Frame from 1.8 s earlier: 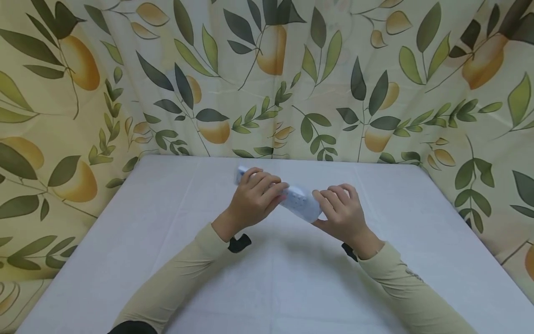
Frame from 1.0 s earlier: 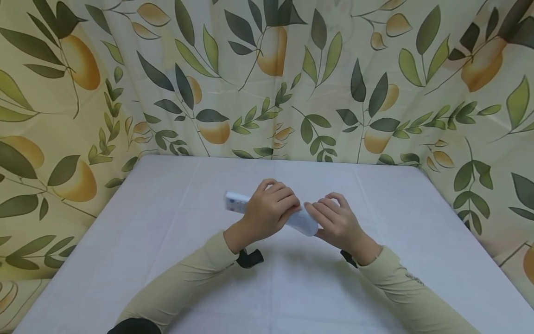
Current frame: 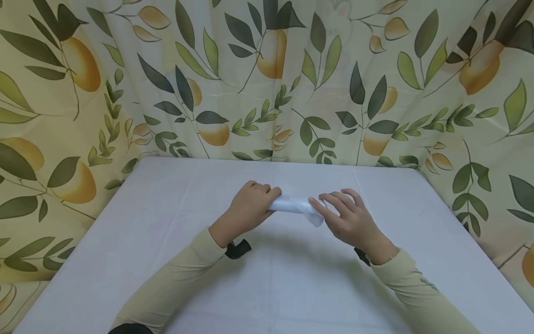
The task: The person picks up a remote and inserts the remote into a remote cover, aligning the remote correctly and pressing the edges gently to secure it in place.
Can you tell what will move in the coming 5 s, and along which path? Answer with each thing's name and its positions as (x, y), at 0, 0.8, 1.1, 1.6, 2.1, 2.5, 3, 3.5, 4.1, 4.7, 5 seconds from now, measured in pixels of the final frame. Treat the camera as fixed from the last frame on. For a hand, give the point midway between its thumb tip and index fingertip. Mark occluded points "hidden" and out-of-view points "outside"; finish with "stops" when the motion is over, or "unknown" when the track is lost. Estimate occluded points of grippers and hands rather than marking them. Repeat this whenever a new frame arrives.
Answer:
white remote control: (282, 204) (288, 187) (284, 176) (283, 171) (283, 170) (281, 192) (277, 204) (274, 204) (286, 194) stops
clear plastic remote cover: (288, 205) (290, 189) (286, 179) (285, 173) (286, 173) (285, 194) (281, 205) (278, 205) (290, 196) stops
left hand: (287, 202) (290, 186) (301, 200) (303, 200) (307, 200) (305, 188) (305, 195) (305, 196) (293, 192) (295, 197) (289, 197)
right hand: (325, 207) (326, 196) (326, 189) (324, 190) (325, 189) (326, 199) (319, 211) (315, 211) (329, 197) (331, 214) (327, 215)

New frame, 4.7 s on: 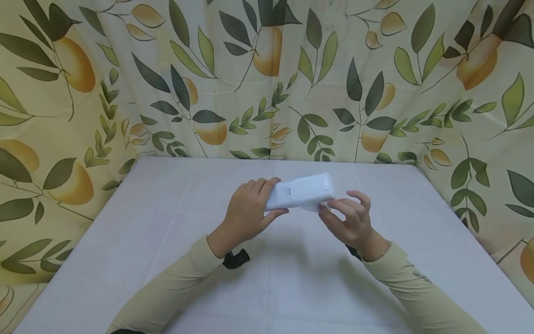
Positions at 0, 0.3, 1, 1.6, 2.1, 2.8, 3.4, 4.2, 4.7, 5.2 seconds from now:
white remote control: (284, 195) (280, 194) (274, 203) (274, 212) (273, 211) (272, 215) (276, 217) (277, 222) (273, 216) (277, 219)
clear plastic remote cover: (288, 196) (285, 195) (279, 204) (279, 212) (278, 211) (277, 216) (280, 218) (281, 223) (278, 217) (282, 220)
left hand: (292, 195) (287, 196) (279, 204) (279, 212) (277, 212) (279, 214) stops
right hand: (328, 212) (325, 213) (330, 220) (333, 211) (332, 203) (327, 228) (327, 226) (321, 235) (326, 227) (329, 210)

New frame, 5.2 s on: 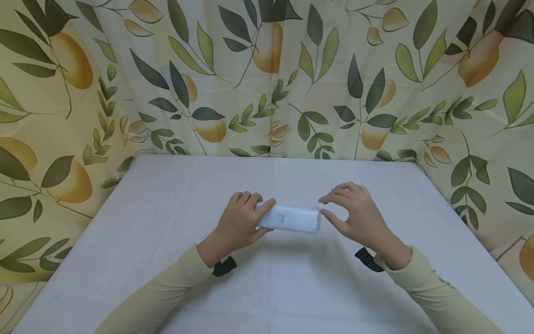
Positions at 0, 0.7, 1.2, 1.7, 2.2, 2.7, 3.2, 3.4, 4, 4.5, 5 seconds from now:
white remote control: (278, 217) (278, 214) (279, 215) (275, 211) (280, 211) (286, 209) (287, 209) (286, 210) (289, 212) (286, 207) (282, 211)
clear plastic remote cover: (282, 218) (283, 215) (284, 216) (280, 212) (285, 211) (289, 209) (291, 209) (289, 211) (291, 212) (287, 207) (284, 211)
left hand: (282, 214) (283, 211) (283, 212) (281, 207) (287, 207) (291, 207) (293, 207) (292, 207) (294, 211) (303, 218) (301, 218)
right hand: (330, 208) (333, 209) (338, 205) (323, 209) (319, 201) (320, 204) (321, 203) (316, 208) (321, 214) stops

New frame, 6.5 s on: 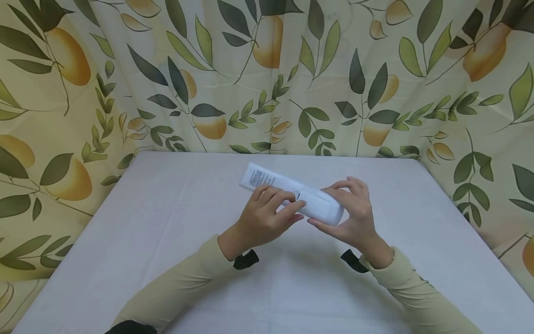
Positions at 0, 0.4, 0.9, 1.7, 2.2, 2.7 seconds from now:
white remote control: (292, 194) (293, 193) (286, 206) (298, 200) (300, 176) (300, 169)
clear plastic remote cover: (292, 194) (293, 193) (286, 206) (298, 200) (300, 176) (300, 169)
left hand: (310, 209) (311, 206) (309, 201) (294, 195) (285, 174) (288, 169)
right hand: (326, 205) (327, 204) (320, 214) (330, 206) (334, 180) (330, 170)

